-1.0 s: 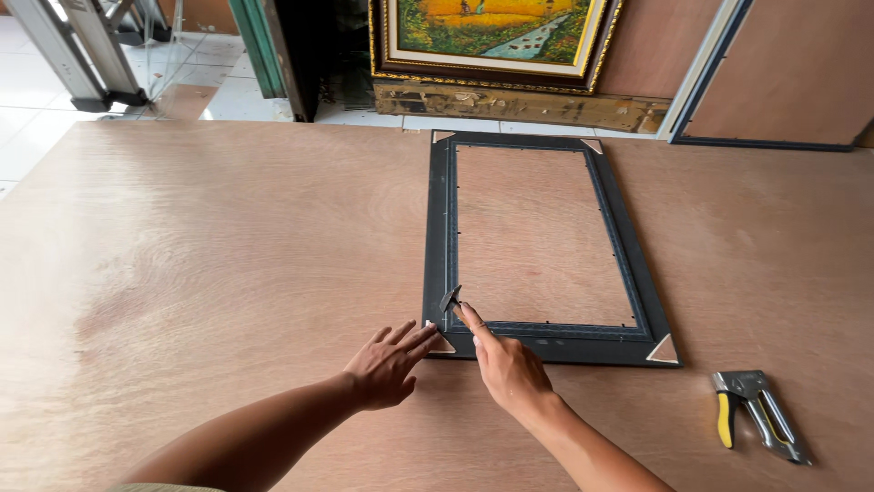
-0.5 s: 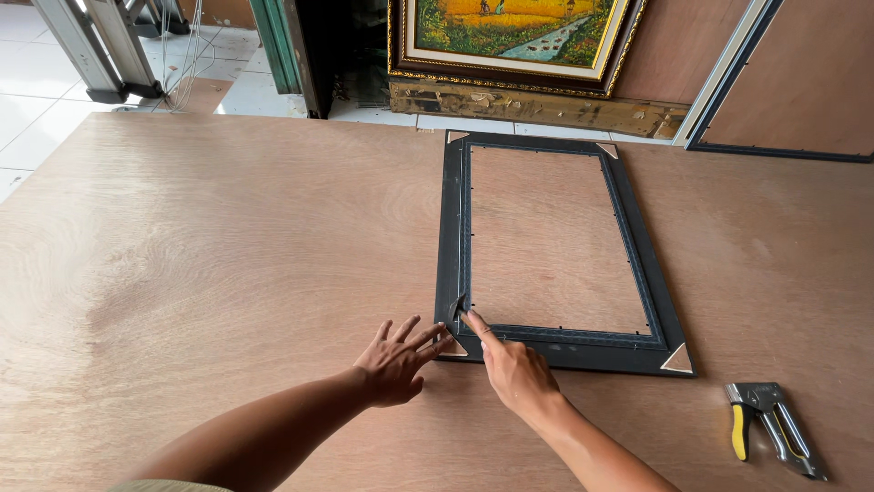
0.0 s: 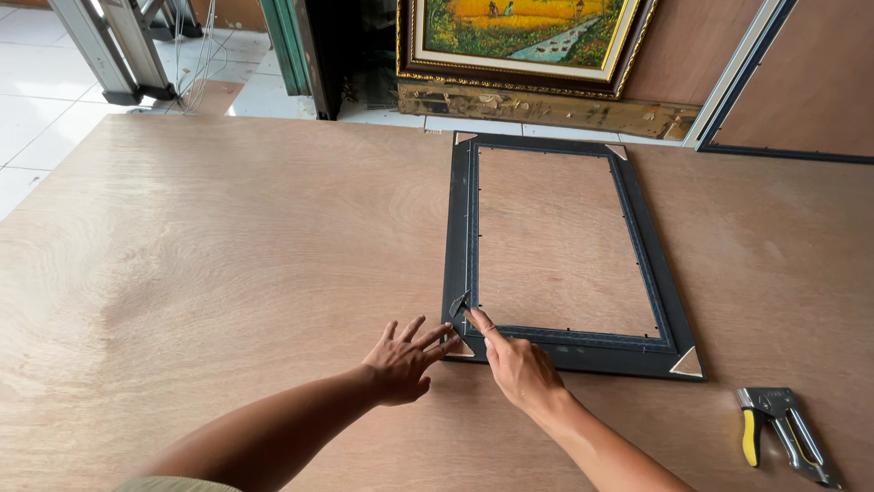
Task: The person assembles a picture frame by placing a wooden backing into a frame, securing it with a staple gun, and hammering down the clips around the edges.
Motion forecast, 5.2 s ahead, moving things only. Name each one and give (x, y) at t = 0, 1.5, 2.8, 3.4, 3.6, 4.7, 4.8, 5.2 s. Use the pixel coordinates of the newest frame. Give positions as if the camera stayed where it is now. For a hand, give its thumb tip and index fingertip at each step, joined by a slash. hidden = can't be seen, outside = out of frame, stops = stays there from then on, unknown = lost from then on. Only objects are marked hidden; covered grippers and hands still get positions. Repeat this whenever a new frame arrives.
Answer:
small hammer with wooden handle: (471, 316) (509, 232) (516, 229) (524, 222) (526, 228) (493, 193) (493, 194) (505, 269)
black picture frame with wooden backing: (560, 243) (575, 255) (573, 250) (572, 252) (575, 256) (612, 258) (613, 258) (616, 268)
left hand: (431, 388)/(461, 346) (466, 315)/(468, 314) (492, 320)/(490, 286) (491, 303)/(483, 281) (485, 304)/(475, 297) (508, 336)/(519, 301) (508, 335)/(519, 301) (482, 293)/(478, 303)
right hand: (493, 351)/(477, 313) (518, 254)/(527, 263) (520, 239)/(510, 227) (519, 240)/(536, 252) (522, 244)/(537, 259) (506, 217)/(501, 217) (499, 222)/(498, 212) (496, 283)/(498, 298)

